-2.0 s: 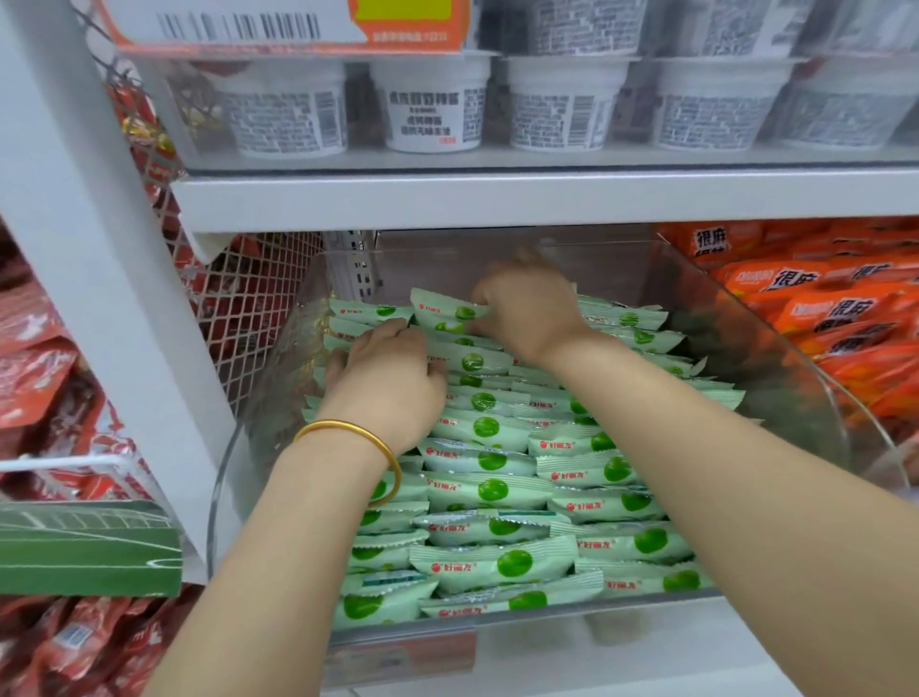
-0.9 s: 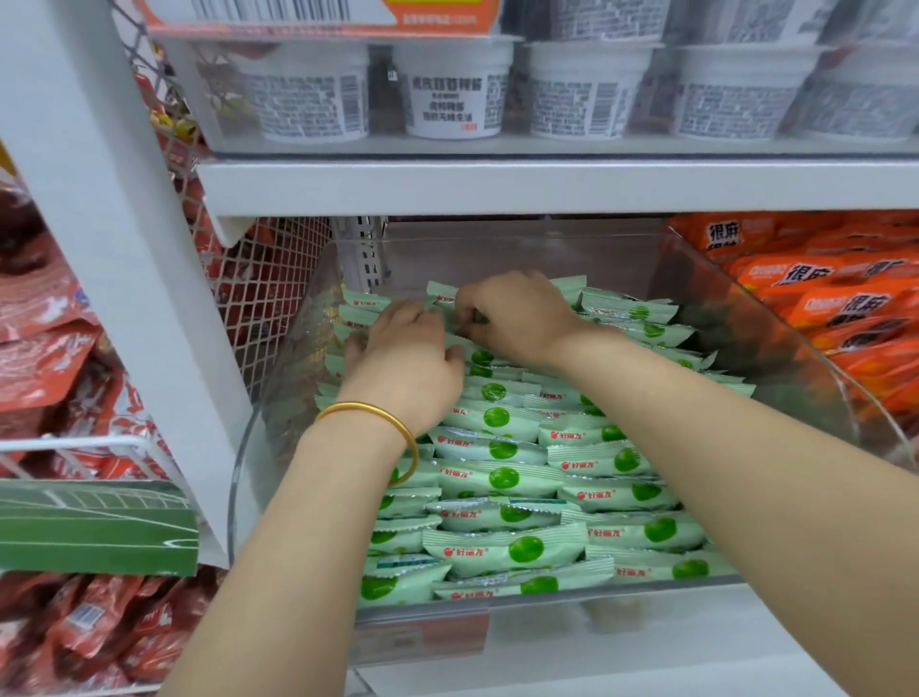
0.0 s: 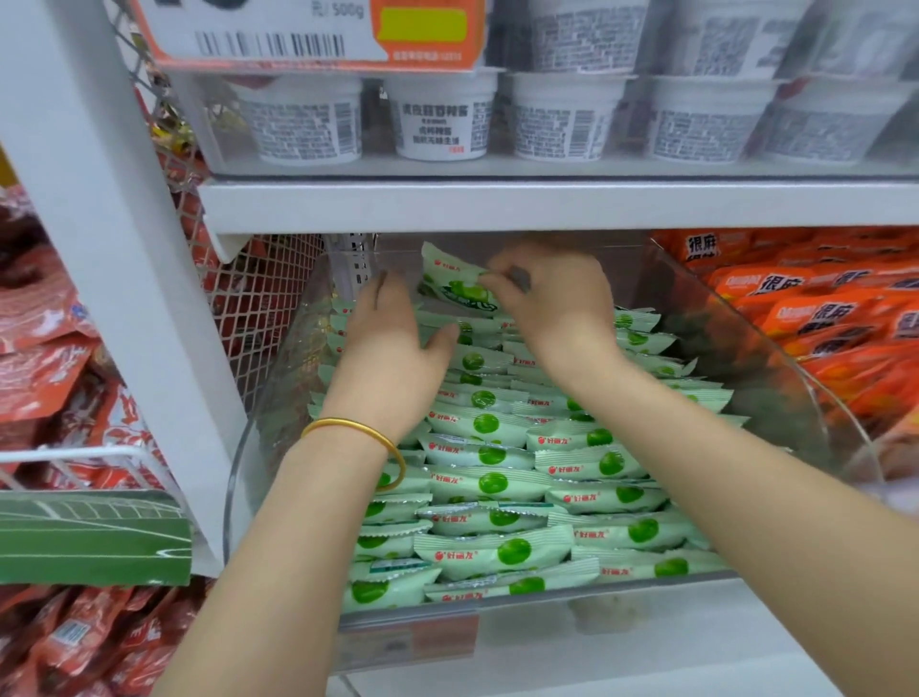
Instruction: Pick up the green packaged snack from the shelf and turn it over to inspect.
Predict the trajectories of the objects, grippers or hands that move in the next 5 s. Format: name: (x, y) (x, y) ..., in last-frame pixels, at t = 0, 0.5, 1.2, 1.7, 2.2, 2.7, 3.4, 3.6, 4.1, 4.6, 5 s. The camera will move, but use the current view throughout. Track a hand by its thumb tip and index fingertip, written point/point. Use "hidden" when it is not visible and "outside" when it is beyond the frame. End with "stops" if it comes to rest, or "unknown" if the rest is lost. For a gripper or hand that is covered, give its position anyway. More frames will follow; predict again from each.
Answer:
green candy packet: (464, 283) (548, 355) (568, 381) (574, 355) (554, 347) (560, 374) (516, 366) (516, 353) (474, 278) (454, 294) (445, 294)
left hand: (453, 321)/(413, 270) (587, 380)/(576, 327) (598, 464)/(587, 290) (606, 427)/(564, 331) (566, 386)/(568, 324) (599, 453)/(584, 334) (468, 338)/(467, 340) (455, 307)/(466, 316) (456, 356)/(437, 322) (461, 359)/(440, 329) (463, 362)/(440, 332)
right hand: (487, 269)/(488, 270) (627, 315)/(625, 285) (641, 337)/(660, 343) (663, 331)/(664, 329) (713, 280)/(609, 307) (620, 360)/(619, 308) (610, 397)/(579, 339) (554, 367)/(546, 326) (483, 280)/(493, 258) (462, 294)/(458, 263) (454, 323)/(448, 304)

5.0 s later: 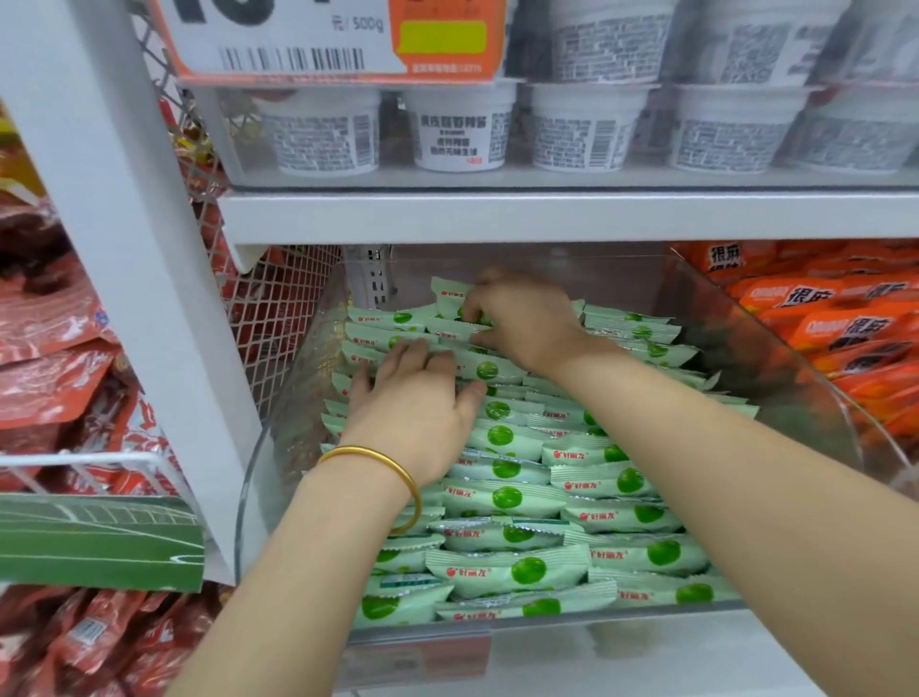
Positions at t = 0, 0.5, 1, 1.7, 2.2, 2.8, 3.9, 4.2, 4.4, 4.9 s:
green candy packet: (459, 302) (461, 324) (460, 323) (456, 323) (453, 323) (473, 328) stops
green candy packet: (668, 591) (668, 591) (668, 591) (668, 591) (668, 591) (668, 591) (668, 591) (668, 591) (668, 591) (665, 611)
left hand: (477, 372)/(454, 341) (475, 373)/(449, 339) (479, 376)/(453, 343) (476, 377)/(450, 343) (476, 374)/(450, 342) (459, 367)/(434, 329) (491, 342)/(454, 304) (565, 351)/(515, 307) (619, 453)/(594, 386) (615, 470)/(608, 397)
right hand: (468, 332)/(463, 312) (474, 336)/(472, 310) (470, 333)/(477, 303) (454, 327)/(453, 309) (458, 324)/(458, 309) (521, 290)/(494, 280) (635, 380)/(590, 359) (662, 461)/(635, 440) (657, 558)/(655, 546) (675, 571)/(672, 569)

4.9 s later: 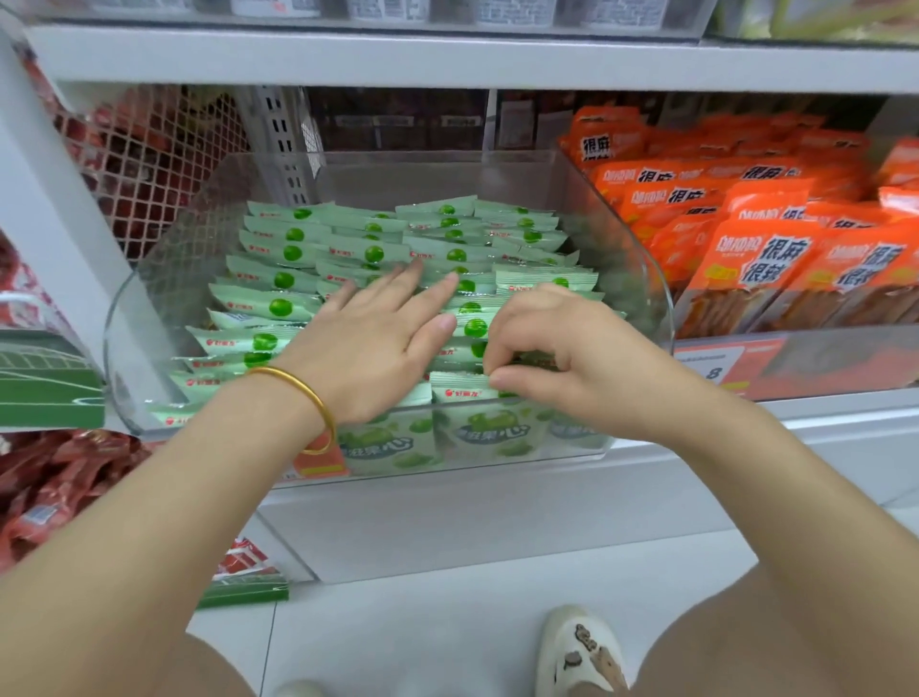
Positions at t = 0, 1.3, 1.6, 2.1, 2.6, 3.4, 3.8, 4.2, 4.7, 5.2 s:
green candy packet: (488, 420) (498, 266) (488, 241) (505, 236) (520, 234) (484, 241) (511, 260) (514, 332) (490, 360) (484, 412)
left hand: (450, 311)/(460, 262) (465, 247)/(482, 219) (523, 302)/(487, 220) (490, 285)/(462, 164) (502, 323)/(472, 149) (493, 303)/(448, 206) (488, 301)/(488, 228) (386, 321)/(447, 282) (394, 304)/(457, 283) (442, 289)/(467, 289)
right hand: (483, 378)/(487, 382) (522, 176)/(516, 225) (539, 171)/(501, 201) (537, 198)/(516, 166) (550, 199)/(534, 162) (542, 212)/(521, 198) (531, 249)/(547, 211) (521, 313)/(529, 282) (464, 347)/(449, 301) (465, 390)/(472, 362)

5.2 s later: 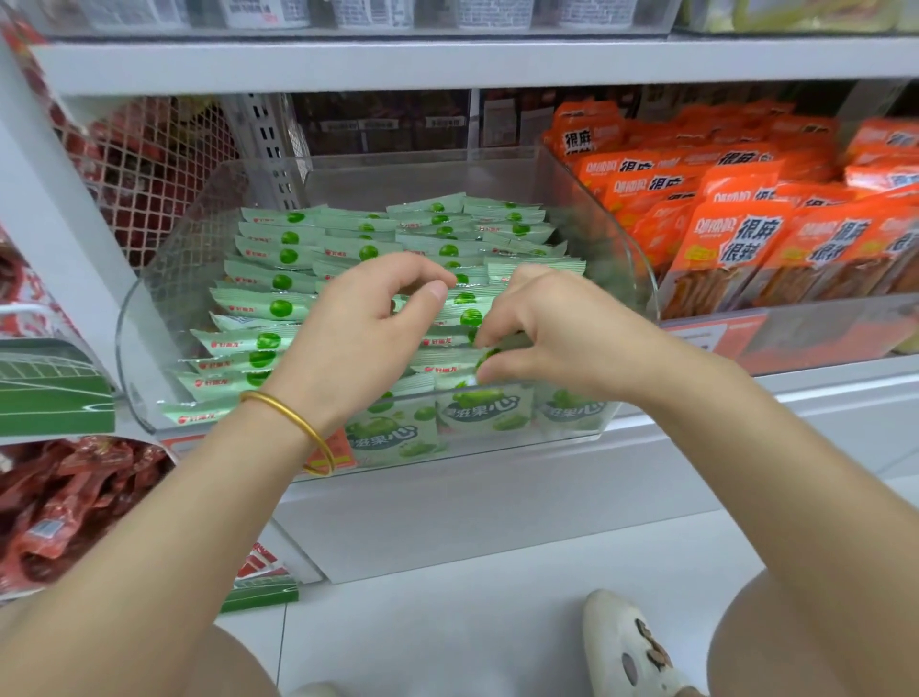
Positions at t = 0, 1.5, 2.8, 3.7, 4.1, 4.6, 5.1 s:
green candy packet: hidden (454, 343) (485, 250) (457, 210) (477, 230) (446, 220) (482, 229)
left hand: (438, 281)/(461, 281) (450, 353)/(449, 316) (473, 268)/(459, 208) (459, 280)/(400, 137) (470, 304)/(444, 140) (392, 228)/(376, 175) (377, 234)/(403, 235)
right hand: (465, 377)/(469, 351) (472, 331)/(482, 325) (516, 205)/(503, 250) (514, 182)/(490, 156) (508, 207)/(495, 174) (524, 196)/(496, 186) (487, 250)/(500, 220)

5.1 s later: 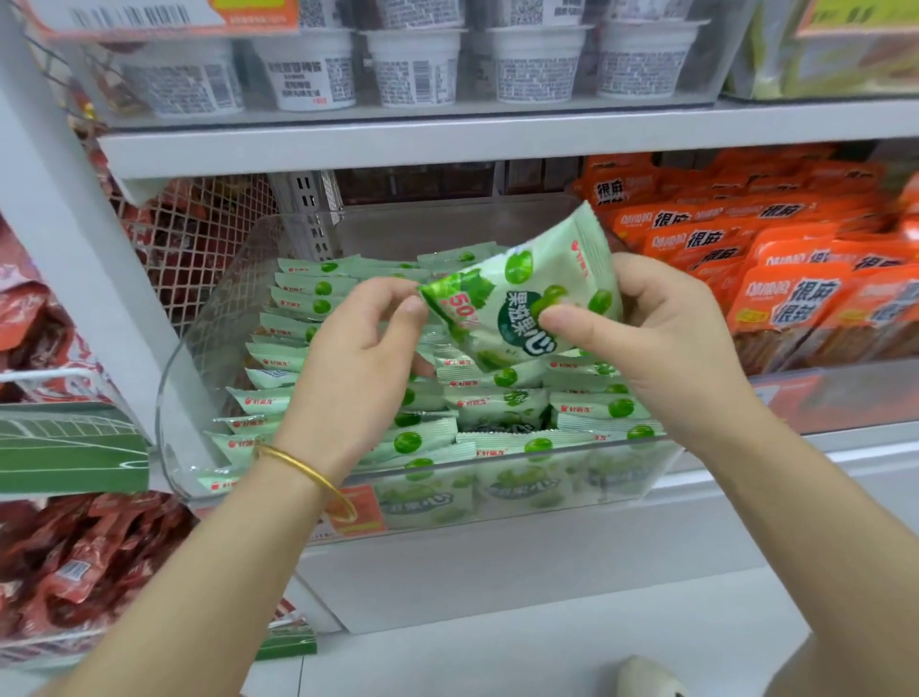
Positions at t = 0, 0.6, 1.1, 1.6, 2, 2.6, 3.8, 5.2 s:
green candy packet: (524, 299) (534, 364) (532, 371) (499, 402) (496, 412) (508, 420) stops
green candy packet: hidden hidden hidden hidden (481, 378) (496, 371) (520, 317) (504, 265)
left hand: (414, 297)/(440, 297) (423, 322)/(451, 304) (428, 323)/(456, 313) (428, 354)/(450, 334) (451, 333)/(464, 325) (477, 377)/(485, 352) (499, 371)/(494, 305) (475, 314)/(486, 248)
right hand: (529, 320)/(541, 288) (530, 362)/(535, 336) (518, 364)/(505, 317) (492, 411)/(496, 376) (489, 428)/(501, 404) (524, 353)/(525, 351) (547, 248)/(544, 266) (585, 241)/(547, 240)

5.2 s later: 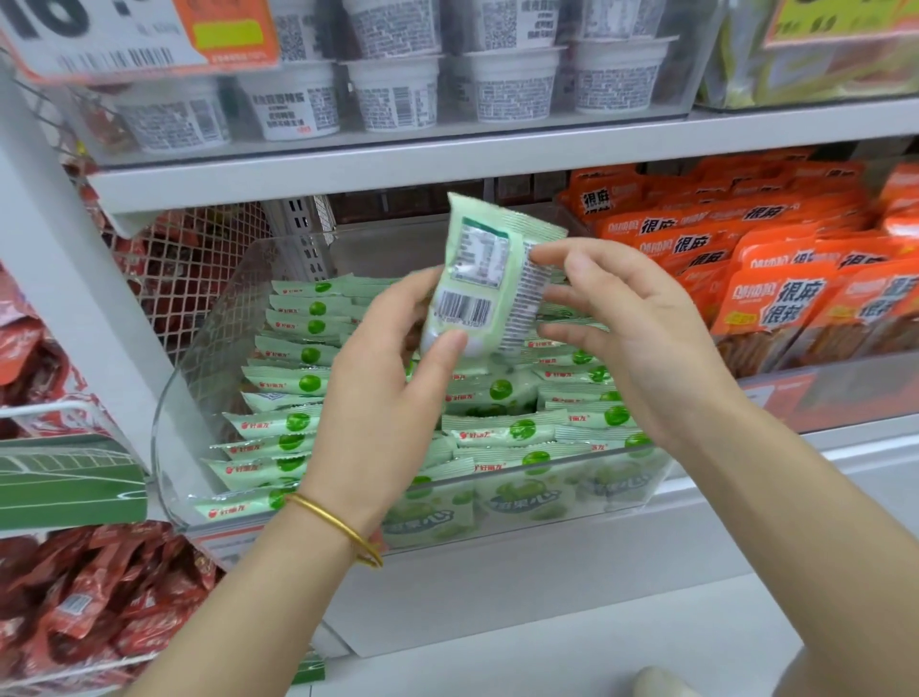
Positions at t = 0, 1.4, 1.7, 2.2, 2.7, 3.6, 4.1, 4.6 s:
green candy packet: (491, 280) (485, 316) (505, 318) (511, 352) (501, 363) (480, 391) stops
left hand: (465, 330)/(472, 264) (412, 321)/(418, 295) (399, 317)/(429, 318) (391, 321)/(413, 306) (408, 382)/(431, 362) (414, 377)/(426, 363) (464, 388)/(455, 398) (458, 378)/(459, 341)
right hand: (570, 252)/(532, 254) (565, 305)/(511, 252) (521, 294)/(528, 277) (499, 317)/(490, 301) (484, 326)/(477, 311) (465, 398)/(466, 361) (481, 409)/(497, 400) (465, 382)/(466, 367)

